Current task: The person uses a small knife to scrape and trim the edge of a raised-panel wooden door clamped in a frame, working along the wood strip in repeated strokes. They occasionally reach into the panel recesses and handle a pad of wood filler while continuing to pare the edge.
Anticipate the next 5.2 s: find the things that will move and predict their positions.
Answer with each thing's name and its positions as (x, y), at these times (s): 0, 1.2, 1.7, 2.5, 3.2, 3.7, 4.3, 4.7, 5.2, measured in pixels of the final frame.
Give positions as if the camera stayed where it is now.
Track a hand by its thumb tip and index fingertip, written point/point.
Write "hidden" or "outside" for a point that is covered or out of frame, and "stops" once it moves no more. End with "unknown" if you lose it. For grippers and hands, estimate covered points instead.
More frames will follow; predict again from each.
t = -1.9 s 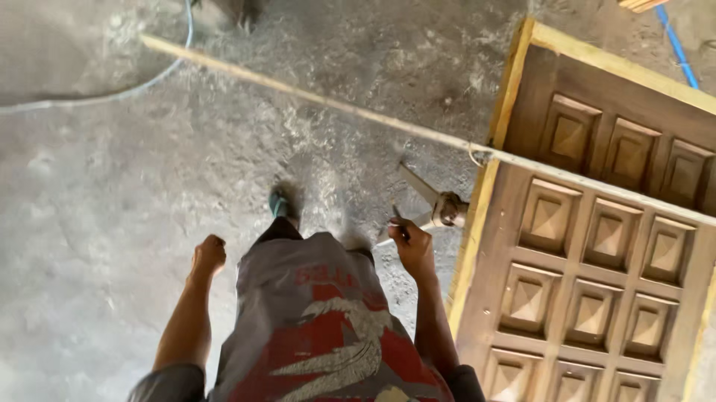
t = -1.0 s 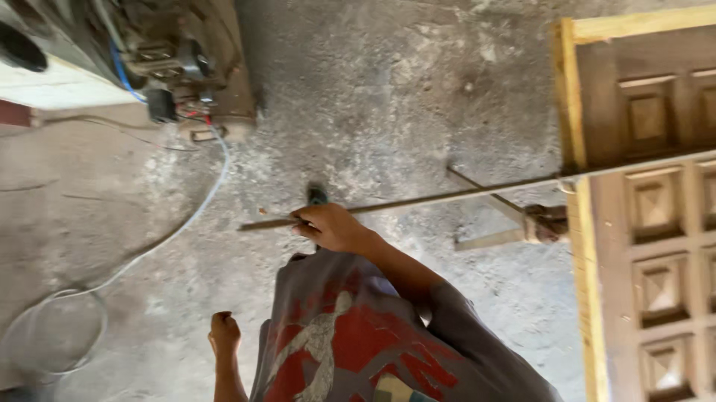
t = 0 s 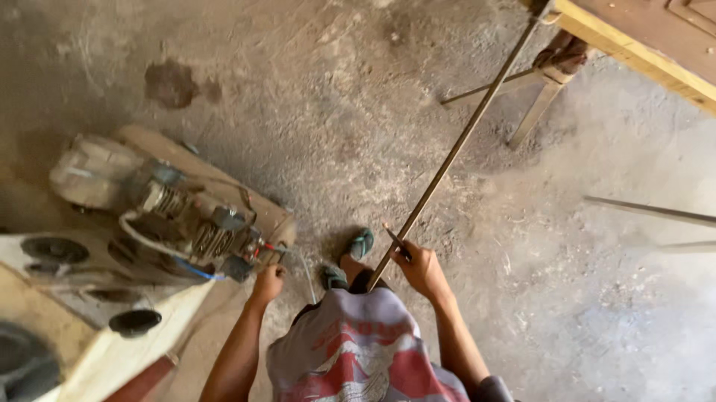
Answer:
small knife with dark handle: (397, 242) (400, 279) (417, 333) (432, 293) (412, 60) outside (405, 8) (305, 36) (227, 70)
left hand: (288, 264)/(289, 260) (313, 225)/(319, 214) (328, 238)/(333, 226) (325, 166)/(326, 159) (245, 90)/(244, 92) (232, 32)/(230, 37) outside outside outside
right hand: (393, 253)/(398, 246) (387, 285)/(397, 281) (402, 337)/(415, 334) (419, 292)/(429, 284) (406, 68)/(415, 59) outside (396, 10)/(409, 9) (293, 35)/(309, 40) (216, 68)/(234, 76)

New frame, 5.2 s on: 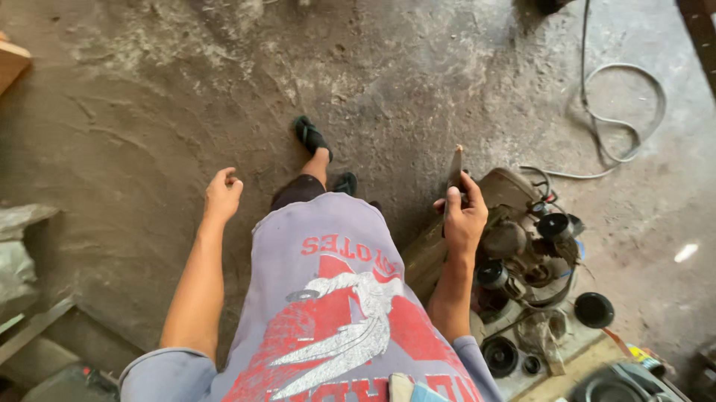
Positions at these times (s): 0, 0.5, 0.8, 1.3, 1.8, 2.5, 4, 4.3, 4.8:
small knife with dark handle: (454, 179) (465, 218) (418, 246) (255, 216) (342, 199) (347, 218) (455, 198) (448, 180) (453, 145)
left hand: (238, 181)/(231, 169) (211, 239)/(206, 225) (162, 221)/(157, 204) (166, 190)/(159, 171) (172, 243)/(166, 225) (177, 235)/(182, 225) (248, 219)/(246, 205) (228, 238)/(219, 222) (242, 224)/(236, 215)
right hand: (453, 188)/(460, 173) (459, 231)/(469, 215) (416, 263)/(422, 243) (268, 230)/(257, 211) (340, 216)/(345, 196) (344, 236)/(351, 217) (453, 214)/(458, 196) (448, 195)/(451, 176) (454, 159)/(456, 140)

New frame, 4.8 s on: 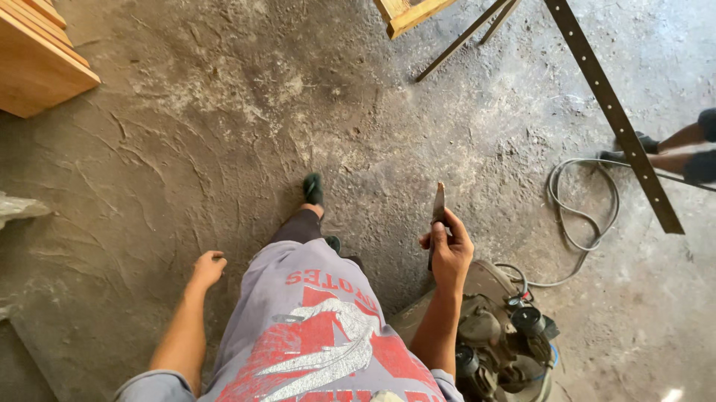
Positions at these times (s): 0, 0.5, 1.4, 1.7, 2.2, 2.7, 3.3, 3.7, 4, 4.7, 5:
small knife with dark handle: (439, 212) (491, 148) outside outside outside outside outside outside outside (401, 7) outside
left hand: (230, 254)/(226, 245) (288, 155)/(284, 150) (401, 18)/(396, 14) (393, 17)/(393, 14) (324, 67)/(310, 60) (335, 136)/(320, 136) (336, 168)/(324, 175) (338, 166)/(326, 172) (339, 177)/(328, 186) (335, 168)/(324, 173) (337, 176)/(326, 184)
right hand: (438, 224)/(442, 209) (491, 158)/(494, 149) outside outside outside outside (409, 0)/outside outside (413, 1)/outside (422, 18)/(408, 3) outside

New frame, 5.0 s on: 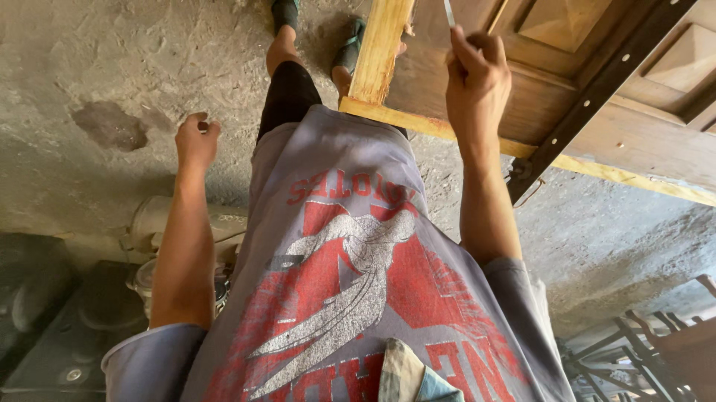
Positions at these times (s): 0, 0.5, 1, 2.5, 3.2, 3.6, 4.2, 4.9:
small knife with dark handle: (451, 19) (411, 57) (426, 76) outside outside outside outside hidden
left hand: (217, 118)/(204, 109) (226, 111)/(214, 101) (217, 100)/(204, 88) (226, 125)/(212, 116) (232, 115)/(219, 104) (228, 121)/(215, 111) (224, 110)/(211, 99) (225, 117)/(213, 108)
right hand: (453, 51)/(454, 27) (421, 94)/(414, 69) (443, 90)/(427, 76) outside outside outside (471, 9)/outside (490, 5)/outside

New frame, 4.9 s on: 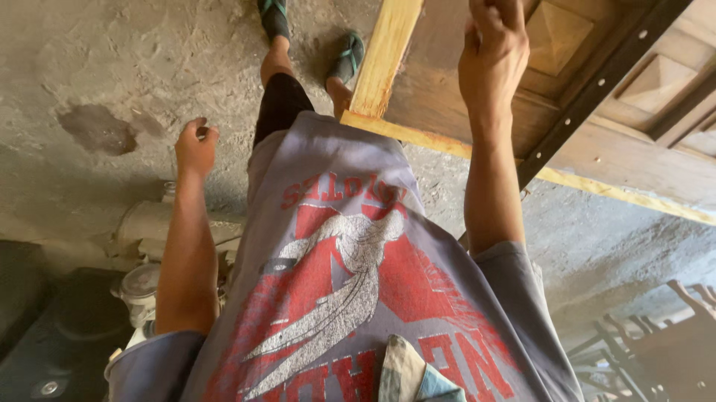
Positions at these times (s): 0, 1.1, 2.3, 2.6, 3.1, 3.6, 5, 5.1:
small knife with dark handle: hidden (437, 25) (445, 30) (458, 29) (450, 38) outside (444, 18) (441, 19)
right hand: (475, 26)/outside (434, 55)/(436, 24) (449, 58)/(447, 41) (458, 50)/(456, 35) (446, 64)/(445, 48) outside (470, 22)/outside (456, 54)/(442, 30)

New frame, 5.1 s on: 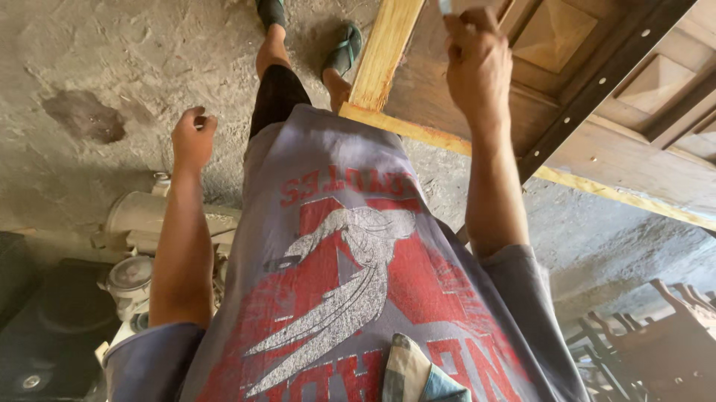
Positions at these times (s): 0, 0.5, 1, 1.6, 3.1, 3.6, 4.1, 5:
small knife with dark handle: (445, 8) (425, 56) (423, 58) (422, 60) hidden (410, 72) (411, 79) (420, 112)
left hand: (214, 113)/(201, 102) (207, 94)/(194, 81) (201, 136)/(188, 126) (200, 122)/(187, 109) (239, 180)/(226, 175) (246, 182)/(232, 175) (225, 162)/(212, 153) (187, 140)/(177, 128)
right hand: (460, 45)/(446, 19) (454, 75)/(445, 71) (488, 10)/outside (434, 90)/(427, 71) unknown

